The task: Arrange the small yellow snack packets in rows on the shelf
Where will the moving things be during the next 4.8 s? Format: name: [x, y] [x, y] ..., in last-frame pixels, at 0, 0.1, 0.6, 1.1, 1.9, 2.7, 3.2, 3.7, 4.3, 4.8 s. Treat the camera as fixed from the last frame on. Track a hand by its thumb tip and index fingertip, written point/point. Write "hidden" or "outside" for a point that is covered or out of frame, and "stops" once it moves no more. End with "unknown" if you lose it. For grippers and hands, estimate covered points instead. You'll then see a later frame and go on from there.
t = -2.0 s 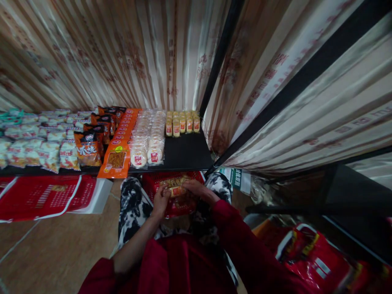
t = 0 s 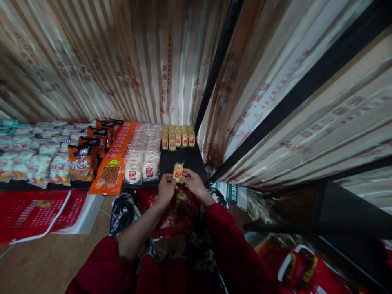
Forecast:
small yellow snack packet: [178, 172] [179, 169] [182, 162] [182, 158] [183, 150] [181, 145] stops
left hand: [175, 178]/[173, 176] [176, 176]/[175, 174] [179, 170]/[180, 166] [181, 166]/[180, 161] [182, 157]/[181, 153] [180, 152]/[177, 148] [181, 152]/[180, 149] [179, 151]/[180, 148] [180, 152]/[180, 148] [180, 156]/[181, 154]
right hand: [178, 176]/[178, 173] [180, 174]/[178, 169] [183, 167]/[182, 161] [184, 163]/[185, 160] [186, 158]/[184, 151] [184, 154]/[183, 146] [183, 154]/[182, 147] [182, 154]/[181, 147] [182, 154]/[181, 147] [182, 158]/[179, 153]

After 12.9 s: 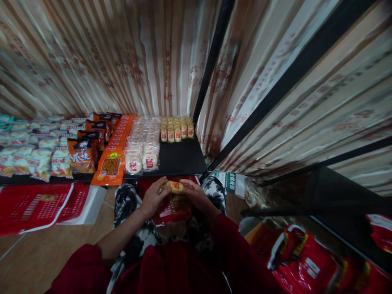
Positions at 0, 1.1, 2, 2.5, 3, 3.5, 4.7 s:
small yellow snack packet: [175, 187] [176, 176] [181, 161] [185, 154] [187, 146] [189, 140] [187, 134]
left hand: [165, 194]/[171, 189] [171, 176]/[175, 173] [174, 170]/[180, 159] [178, 165]/[183, 156] [183, 157]/[186, 149] [187, 150]/[189, 143] [187, 142]/[186, 137]
right hand: [182, 190]/[180, 182] [177, 185]/[175, 175] [182, 168]/[183, 161] [185, 161]/[186, 155] [189, 153]/[189, 147] [190, 147]/[191, 141] unknown

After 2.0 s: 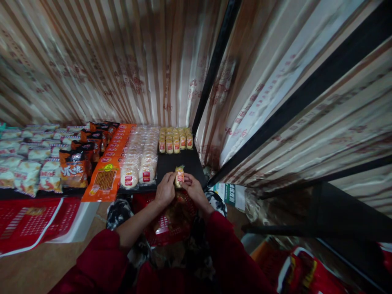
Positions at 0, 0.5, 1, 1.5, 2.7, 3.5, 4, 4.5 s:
small yellow snack packet: [179, 177] [183, 169] [186, 160] [187, 153] [186, 147] [185, 145] stops
left hand: [171, 185]/[178, 173] [176, 179]/[181, 170] [182, 170]/[185, 162] [185, 163]/[187, 155] [185, 154]/[184, 148] [185, 155]/[186, 150] [181, 154]/[182, 149] [180, 154]/[182, 150]
right hand: [180, 183]/[181, 175] [183, 175]/[184, 168] [188, 166]/[188, 160] [188, 159]/[190, 153] unknown

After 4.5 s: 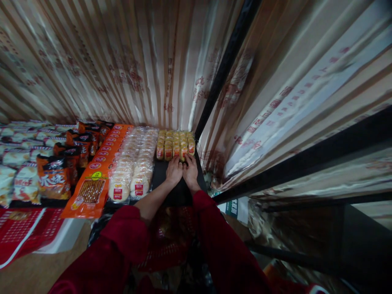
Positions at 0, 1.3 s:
left hand: [180, 163]/[182, 158] [177, 189]/[181, 183]
right hand: [186, 165]/[184, 155] [182, 186]/[178, 180]

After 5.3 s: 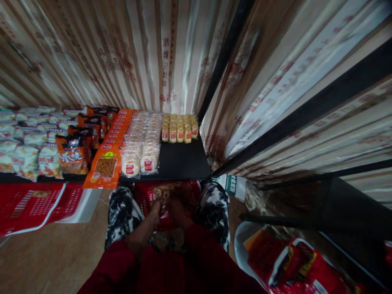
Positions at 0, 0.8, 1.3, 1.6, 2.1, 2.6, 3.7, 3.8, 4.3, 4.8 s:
small yellow snack packet: hidden [168, 198] [168, 200] [168, 200] [167, 203] [166, 200] [174, 191] [175, 189] [179, 182] [183, 173]
right hand: [170, 205]/[164, 205] [174, 201]/[172, 196] [173, 199]/[175, 193] [172, 200]/[174, 193] [172, 200]/[173, 189] [173, 198]/[173, 193] [181, 194]/[180, 193] [182, 193]/[181, 192] [185, 188]/[185, 187] [187, 181]/[187, 180]

